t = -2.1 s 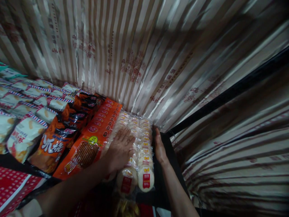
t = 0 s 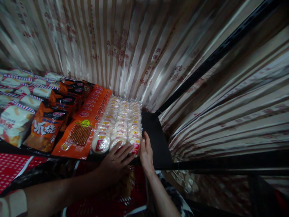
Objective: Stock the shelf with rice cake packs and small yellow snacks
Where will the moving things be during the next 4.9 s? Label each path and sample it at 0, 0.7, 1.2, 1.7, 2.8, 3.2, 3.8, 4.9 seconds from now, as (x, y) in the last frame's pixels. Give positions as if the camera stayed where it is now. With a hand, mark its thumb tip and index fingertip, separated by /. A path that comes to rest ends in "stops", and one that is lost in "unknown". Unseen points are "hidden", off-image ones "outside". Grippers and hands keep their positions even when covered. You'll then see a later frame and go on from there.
left hand: (129, 169)/(136, 156) (132, 163)/(138, 149) stops
right hand: (144, 139)/(145, 132) (144, 138)/(145, 131) (146, 121)/(142, 117) (147, 117)/(142, 113) (146, 110)/(142, 109) (148, 105)/(141, 103) (146, 104)/(140, 102) (147, 106)/(141, 105)

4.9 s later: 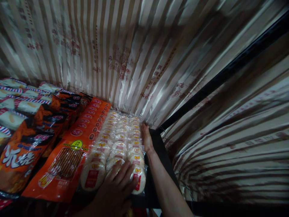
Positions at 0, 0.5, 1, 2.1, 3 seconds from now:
left hand: (130, 204)/(138, 180) (130, 202)/(139, 180) (131, 204)/(138, 180) (131, 204)/(138, 181) outside/(132, 195)
right hand: (148, 125)/(142, 121) (149, 126)/(142, 122) (154, 138)/(146, 131) (155, 157)/(146, 145) (144, 162)/(150, 150)

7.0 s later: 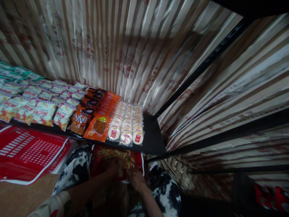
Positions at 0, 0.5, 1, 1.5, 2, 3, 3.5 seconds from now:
small yellow snack packet: hidden hidden (127, 170) (134, 159) (140, 151) (150, 141) (154, 139)
right hand: (126, 173)/(124, 179) (131, 202)/(126, 199) (135, 173)/(131, 172) (137, 160)/(132, 161) (145, 154)/(140, 156) (153, 146)/(152, 147) (155, 146)/(155, 143)

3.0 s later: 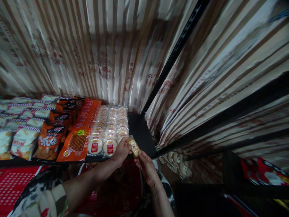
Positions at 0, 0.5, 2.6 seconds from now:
small yellow snack packet: (134, 146) (139, 143) (141, 135)
left hand: (132, 147)/(131, 139) (136, 141)/(135, 136) (138, 140)/(140, 137)
right hand: (137, 152)/(137, 152) (140, 151)/(141, 146) (142, 136)/(144, 134)

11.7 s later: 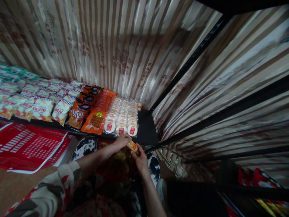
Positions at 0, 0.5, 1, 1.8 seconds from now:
small yellow snack packet: (133, 146) (134, 144) (141, 138) (147, 131)
left hand: (130, 140)/(132, 141) (134, 136)/(134, 137) (139, 134)/(139, 135) (144, 134)/(145, 131)
right hand: (132, 151)/(134, 143) (133, 149)/(135, 145) (139, 143)/(142, 141) (145, 137)/(147, 135)

